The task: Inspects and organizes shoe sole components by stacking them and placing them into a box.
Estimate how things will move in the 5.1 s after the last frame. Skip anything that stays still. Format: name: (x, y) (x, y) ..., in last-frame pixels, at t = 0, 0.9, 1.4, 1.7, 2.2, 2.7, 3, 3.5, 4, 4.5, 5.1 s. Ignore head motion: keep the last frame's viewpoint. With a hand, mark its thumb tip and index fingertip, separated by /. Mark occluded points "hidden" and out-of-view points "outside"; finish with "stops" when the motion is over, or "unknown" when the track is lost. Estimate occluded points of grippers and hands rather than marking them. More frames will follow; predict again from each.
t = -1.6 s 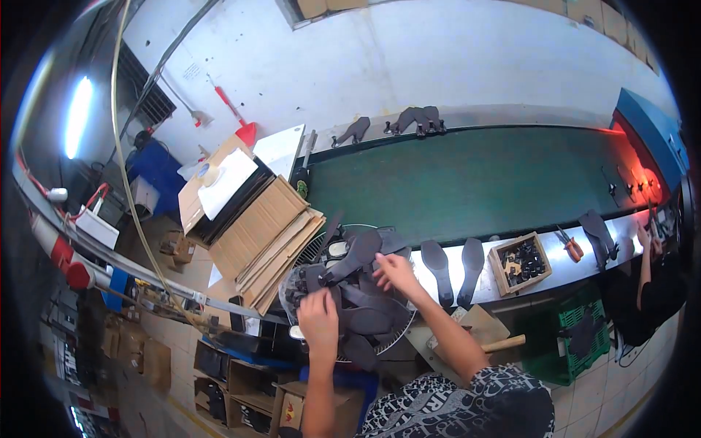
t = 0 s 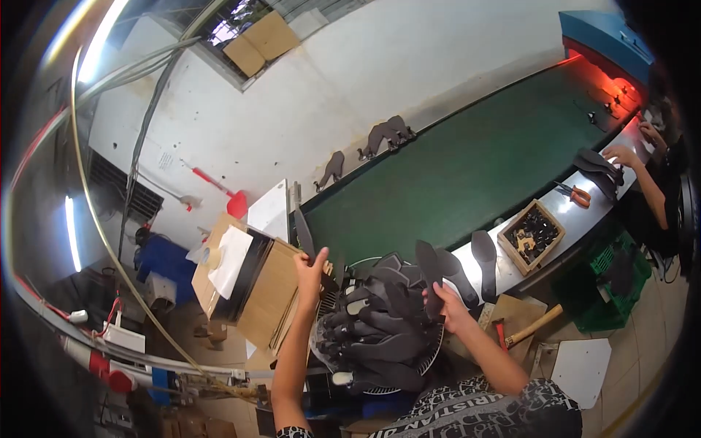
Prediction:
dark gray shoe sole: (429, 274) (417, 295) (406, 289) (336, 400) outside outside outside outside hidden hidden hidden
dark gray shoe sole: hidden (382, 271) (285, 294) (318, 432) outside outside stops
dark gray shoe sole: (306, 238) (337, 274) stops
dark gray shoe sole: hidden hidden hidden hidden hidden hidden hidden hidden (397, 375) (397, 375) (370, 396)
dark gray shoe sole: hidden hidden hidden hidden hidden hidden hidden hidden hidden (378, 347) (387, 363)
left hand: (323, 253)/(313, 258) (368, 292)/(372, 281) (300, 326)/(299, 320) (359, 430)/(354, 422) outside outside outside outside (369, 408)/(366, 402) (355, 358)/(348, 349) (345, 404)/(345, 396)
right hand: (435, 285)/(428, 287) (417, 317)/(421, 310) (409, 314)/(402, 309) (346, 409)/(341, 408) outside outside outside outside (407, 341)/(412, 347) (414, 326)/(419, 316) (410, 369)/(415, 361)

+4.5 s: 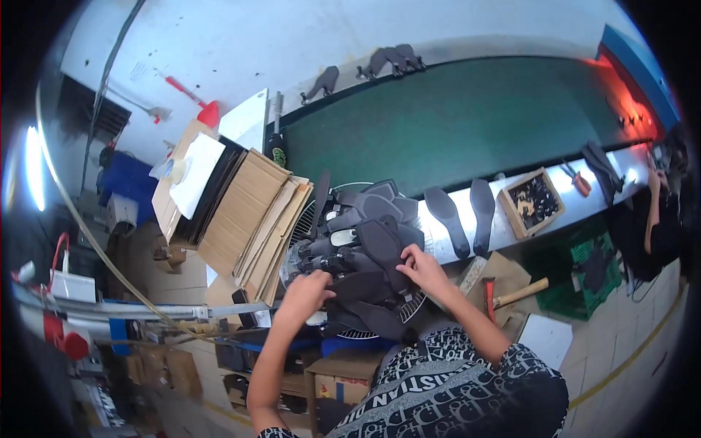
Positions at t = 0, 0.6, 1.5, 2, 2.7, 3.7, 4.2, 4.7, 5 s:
dark gray shoe sole: (375, 319) (348, 343) (355, 415) (345, 388) (340, 398) hidden hidden hidden hidden
dark gray shoe sole: (361, 287) (366, 312) (342, 415) (333, 387) (338, 395) hidden hidden hidden hidden
dark gray shoe sole: hidden hidden hidden hidden hidden (331, 305) (470, 272) (462, 287) (473, 298)
left hand: (334, 296)/(327, 285) (322, 350)/(322, 341) (364, 418)/(362, 415) (349, 395)/(347, 401) (341, 404)/(342, 405) (329, 317)/(328, 322) (343, 302)/(332, 273) (330, 293)/(340, 281) (326, 278)/(330, 272)
right hand: (401, 268)/(408, 258) (394, 316)/(400, 307) (364, 406)/(363, 401) (351, 372)/(354, 373) (352, 385)/(362, 378) (375, 338)/(371, 322) (472, 289)/(464, 283) (469, 303)/(461, 296) (474, 315)/(467, 310)

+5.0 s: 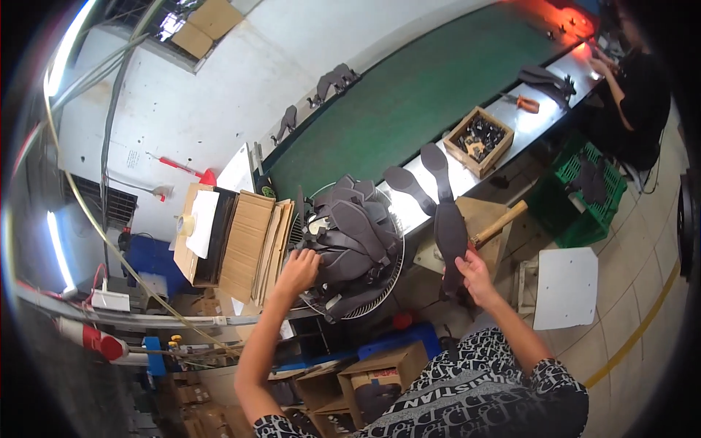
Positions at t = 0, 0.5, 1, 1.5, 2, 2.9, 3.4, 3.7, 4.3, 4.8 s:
dark gray shoe sole: (451, 243) (382, 255) (337, 252) (349, 233) (380, 215) (375, 368) (373, 364) (376, 361) (380, 363) (382, 363)
dark gray shoe sole: (340, 266) (287, 238) (315, 272) (338, 235) (349, 236) (377, 380) (382, 372) stops
dark sole with white heel: hidden hidden (257, 286) (274, 281) hidden hidden hidden hidden hidden hidden
left hand: (317, 266)/(318, 260) (252, 252)/(250, 246) (340, 331)/(333, 334) (286, 289)/(278, 281) (268, 290)/(265, 289) (386, 379)/(389, 379) (389, 368)/(390, 367) (390, 366)/(392, 365) (394, 371)/(397, 373) (389, 368)/(390, 370)
right hand: (458, 258)/(452, 257) (392, 268)/(388, 267) (352, 286)/(340, 286) (360, 233)/(363, 232) (391, 231)/(380, 229) (378, 365)/(381, 363) (376, 361)/(380, 357) (379, 357)/(382, 354) (385, 358)/(387, 354) (391, 357)/(386, 352)

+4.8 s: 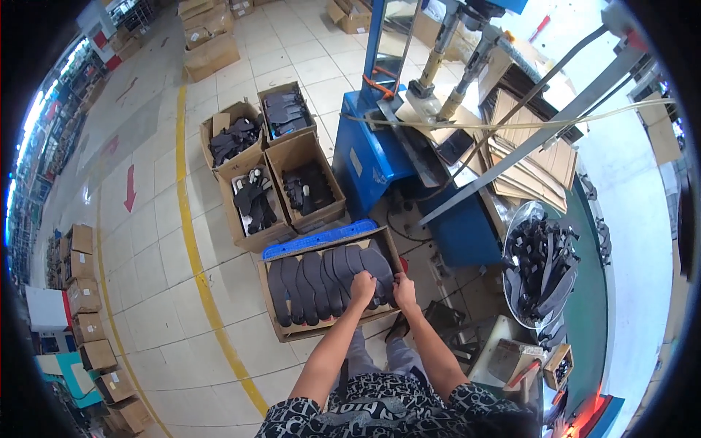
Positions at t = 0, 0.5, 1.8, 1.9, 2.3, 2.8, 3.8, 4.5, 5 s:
left hand: (374, 278)/(369, 277) (355, 276)/(351, 280) (267, 266)/(266, 271) (269, 266)/(269, 272) (336, 279)/(335, 272) (380, 298)/(377, 293) (382, 298)/(380, 291) (369, 313)/(364, 298) (372, 310)/(368, 294)
right hand: (391, 282)/(395, 274) (385, 281)/(389, 273) (389, 278)/(392, 272) (390, 278)/(394, 273) (392, 276)/(395, 270) (391, 276)/(392, 271) (392, 282)/(394, 273) (391, 299)/(390, 285) (386, 294)/(388, 288)

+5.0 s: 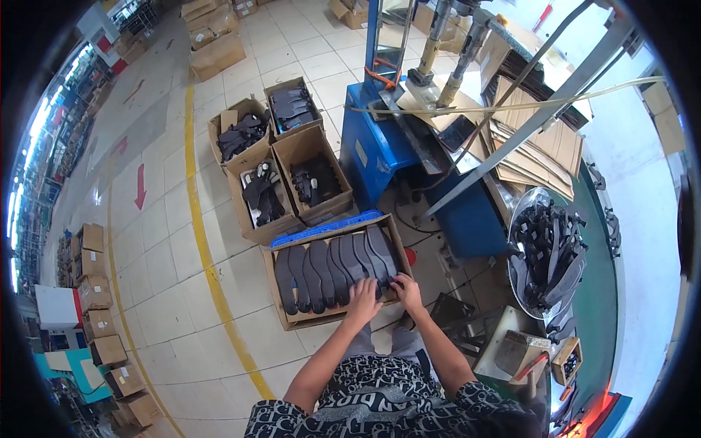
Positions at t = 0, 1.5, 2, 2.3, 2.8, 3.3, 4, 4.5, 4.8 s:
dark gray shoe sole: hidden hidden (565, 261) (565, 261) (562, 249) (554, 257) (334, 354) (289, 290) (289, 288)
dark gray shoe sole: hidden hidden hidden hidden (540, 254) (538, 281) (340, 362) (306, 297) (304, 284)
left hand: (379, 300)/(375, 283) (538, 248)/(551, 246) (554, 226)/(557, 220) (563, 223)/(566, 216) (545, 242)/(542, 229) (532, 284)/(531, 248) (332, 338)/(341, 335) (291, 289)/(288, 286) (285, 285)/(283, 281)
right hand: (393, 284)/(395, 278) (544, 285)/(545, 289) (541, 277)/(543, 282) (548, 276)/(550, 279) (522, 272)/(541, 252) (521, 300)/(532, 276) (369, 357)/(352, 340) (302, 284)/(303, 281) (309, 281)/(305, 278)

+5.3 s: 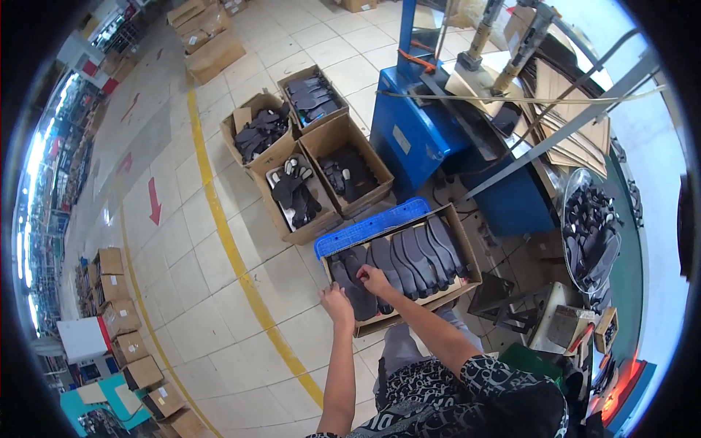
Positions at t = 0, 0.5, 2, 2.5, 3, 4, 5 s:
dark gray shoe sole: (348, 289) (359, 271) (342, 284) stops
dark gray shoe sole: (360, 278) (383, 279) (383, 279) (383, 279) (383, 279) (383, 279) hidden
dark gray shoe sole: hidden hidden (543, 257) (541, 267) (543, 269) (569, 245) (371, 287)
dark gray shoe sole: hidden hidden (581, 238) (580, 239) (579, 237) (592, 240) (388, 274)
left hand: (342, 290)/(337, 283) (364, 286)/(359, 278) (535, 229)/(534, 225) (530, 241)/(528, 237) (534, 243)/(532, 237) (564, 224)/(566, 221) (365, 275)/(357, 267)
right hand: (362, 278)/(359, 275) (469, 285)/(471, 271) (581, 244)/(589, 224) (569, 252)/(583, 235) (567, 252)/(574, 233) (598, 217)/(603, 193) (389, 264)/(390, 260)

